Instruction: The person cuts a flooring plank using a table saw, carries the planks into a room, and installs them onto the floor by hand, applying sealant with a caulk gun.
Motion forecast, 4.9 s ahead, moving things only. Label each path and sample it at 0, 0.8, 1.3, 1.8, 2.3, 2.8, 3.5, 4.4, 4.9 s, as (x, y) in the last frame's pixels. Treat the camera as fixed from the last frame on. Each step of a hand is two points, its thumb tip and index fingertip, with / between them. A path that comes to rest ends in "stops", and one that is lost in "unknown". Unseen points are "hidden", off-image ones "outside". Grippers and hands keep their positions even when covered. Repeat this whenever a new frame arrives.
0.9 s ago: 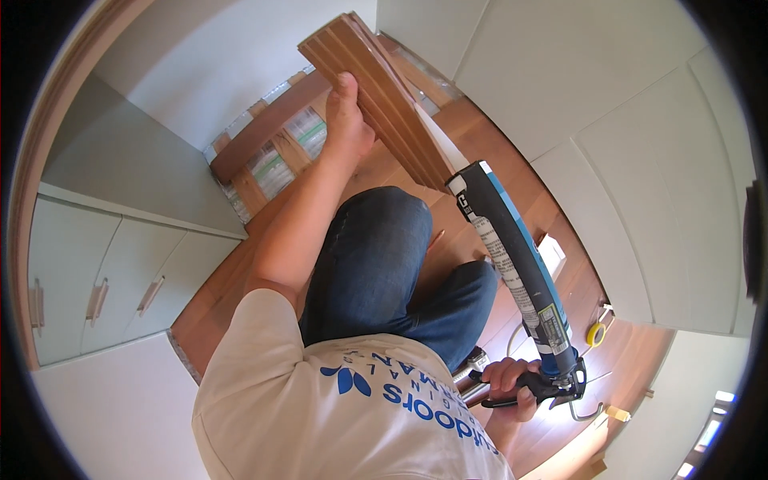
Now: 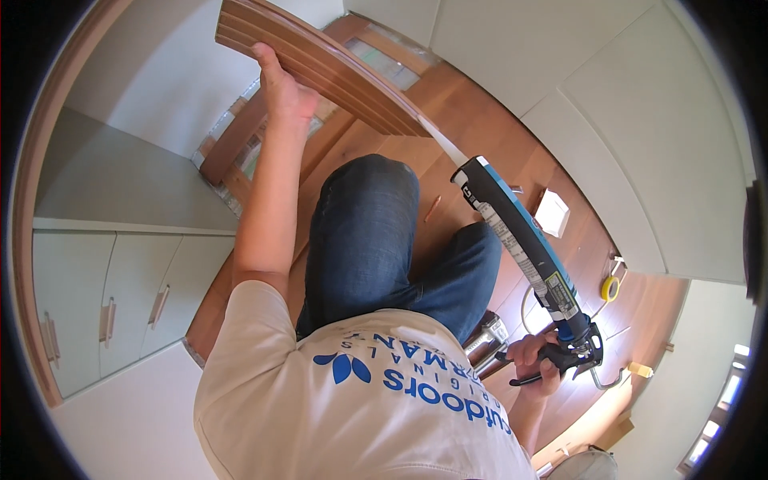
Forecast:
short wooden flooring plank: (324, 66) (336, 56) (312, 119) (349, 133) (328, 128) (331, 129) (329, 132) (338, 132) (329, 131)
caulk gun with sealant tube: (528, 252) (553, 247) (538, 155) (488, 103) (456, 101) (452, 99) (461, 107) (462, 81) (431, 63)
left hand: (251, 50)/(278, 32) (285, 17)/(288, 16) (266, 101)/(276, 104) (318, 104)/(333, 108) (325, 109)/(329, 110) (329, 107)/(333, 112) (326, 109)/(331, 114) (325, 105)/(337, 114) (324, 104)/(324, 114)
right hand: (551, 366)/(549, 332) (571, 363)/(569, 318) (589, 216)/(564, 191) (523, 106)/(500, 106) (490, 83)/(471, 90) (483, 73)/(468, 85) (495, 76)/(479, 88) (479, 32)/(472, 56) (439, 55)/(424, 67)

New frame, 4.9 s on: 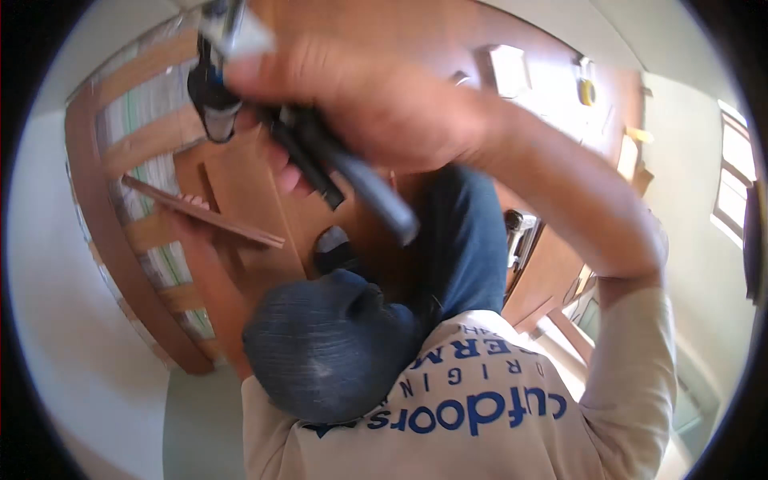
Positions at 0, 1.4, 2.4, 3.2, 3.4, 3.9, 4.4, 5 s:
short wooden flooring plank: (202, 212) (228, 255) (244, 241) (176, 108) (170, 103) (173, 115) (165, 136) (162, 136)
caulk gun with sealant tube: (222, 66) (513, 106) (521, 87) stops
left hand: (164, 203)/(178, 210) (167, 259)/(177, 257) (171, 293)/(183, 256) (150, 120)/(148, 137) (145, 112)/(142, 127) (137, 108)/(135, 126) (127, 114)/(127, 129) (131, 115)/(114, 132)
right hand: (238, 88)/(240, 138) (528, 161)/(525, 135) (317, 124)/(303, 126) (348, 71)/(347, 44) stops

